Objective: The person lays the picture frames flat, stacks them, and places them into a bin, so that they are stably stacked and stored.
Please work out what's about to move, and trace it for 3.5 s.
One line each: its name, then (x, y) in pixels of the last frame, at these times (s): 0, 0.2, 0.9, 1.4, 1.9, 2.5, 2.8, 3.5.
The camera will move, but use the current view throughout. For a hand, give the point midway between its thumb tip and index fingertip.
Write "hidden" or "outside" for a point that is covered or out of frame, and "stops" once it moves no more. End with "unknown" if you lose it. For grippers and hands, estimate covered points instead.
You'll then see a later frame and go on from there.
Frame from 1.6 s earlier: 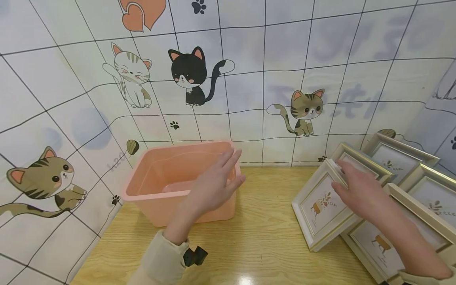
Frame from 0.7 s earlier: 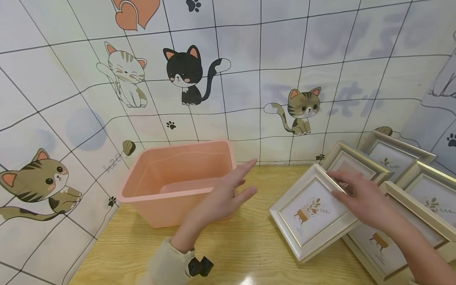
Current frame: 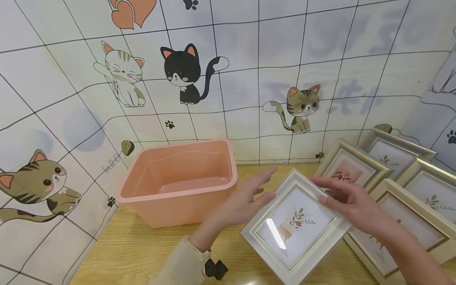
white picture frame with gold trim: (295, 225) (292, 229) (289, 230) (291, 230) (298, 225) (292, 233) (287, 238) (285, 242)
left hand: (279, 181) (286, 182) (285, 191) (281, 199) (273, 204) (264, 207) (263, 211) (262, 214)
right hand: (317, 188) (314, 192) (313, 195) (315, 195) (326, 195) (324, 215) (324, 228) (321, 237)

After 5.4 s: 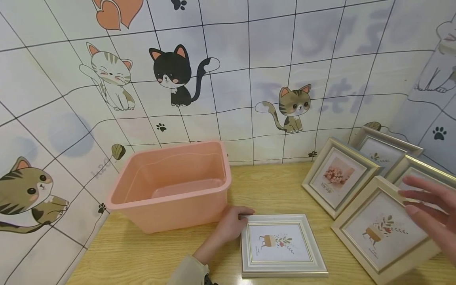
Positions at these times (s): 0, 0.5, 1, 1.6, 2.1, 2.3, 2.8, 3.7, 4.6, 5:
cream wooden picture frame: (385, 230) (385, 230) (386, 231) (368, 223) (318, 228) (303, 236) (290, 245) (300, 236) (285, 232) (279, 235)
left hand: (253, 217) (253, 216) (255, 213) (277, 204) (286, 195) (291, 199) (290, 206) (283, 213) (263, 208) (262, 211)
right hand: (411, 189) (426, 192) (408, 200) (410, 197) (358, 203) (341, 208) (325, 213) (336, 208) (323, 227) (318, 237)

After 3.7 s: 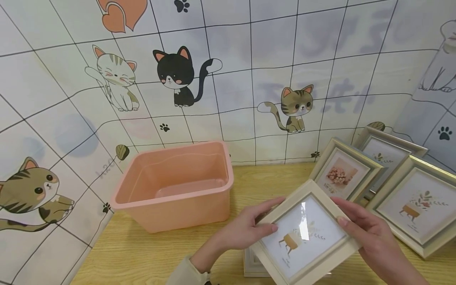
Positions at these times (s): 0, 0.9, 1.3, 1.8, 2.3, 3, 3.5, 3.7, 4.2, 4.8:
cream wooden picture frame: (303, 236) (287, 232) (282, 235) (282, 239) stops
left hand: (285, 213) (265, 208) (264, 212) (264, 215) (264, 217) (263, 217) (263, 217) (263, 217) (263, 217) (262, 211)
right hand: (339, 208) (326, 227) (321, 238) (320, 242) (320, 244) (346, 198) (380, 146) (368, 149) (359, 152) (366, 153)

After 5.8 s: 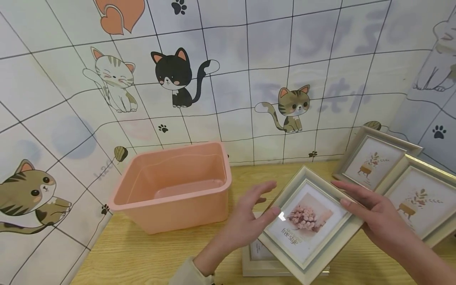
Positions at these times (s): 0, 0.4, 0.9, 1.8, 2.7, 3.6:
gold frame with pink flower photo: (307, 222) (300, 231) (305, 231) (311, 225) (287, 227) (281, 232)
left hand: (282, 196) (287, 200) (288, 205) (282, 209) (261, 203) (259, 207)
right hand: (341, 192) (335, 200) (338, 200) (350, 197) (329, 222) (320, 238)

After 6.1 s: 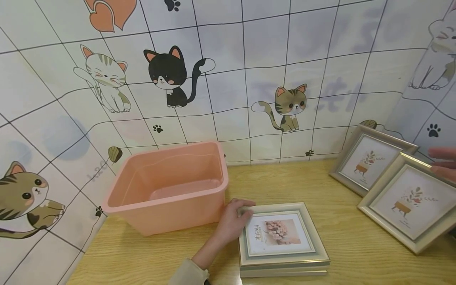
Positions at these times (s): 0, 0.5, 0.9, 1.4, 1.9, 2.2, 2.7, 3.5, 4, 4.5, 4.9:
gold frame with plant print: (412, 202) (410, 205) (403, 209) (378, 209) (336, 216) (316, 223) (306, 235) (310, 238) (313, 238) (317, 235) (322, 226)
left hand: (257, 208) (256, 209) (257, 208) (262, 201) (286, 199) (294, 202) (297, 208) (299, 213) (297, 213) (295, 215) (292, 214)

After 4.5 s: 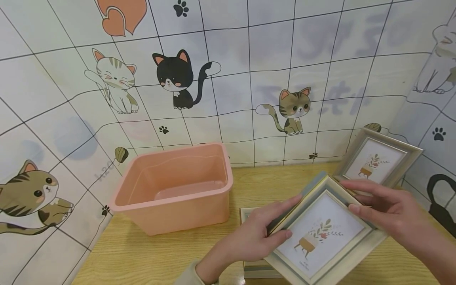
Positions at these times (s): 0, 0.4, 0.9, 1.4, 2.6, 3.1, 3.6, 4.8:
gold frame with plant print: (321, 234) (327, 226) (325, 225) (319, 227) (318, 227) (316, 227) (316, 228) (312, 232)
left hand: (300, 215) (297, 215) (293, 215) (288, 216) (287, 216) (287, 217) stops
right hand: (349, 195) (358, 190) (358, 189) (351, 192) (349, 192) (348, 192) (347, 194) (343, 195)

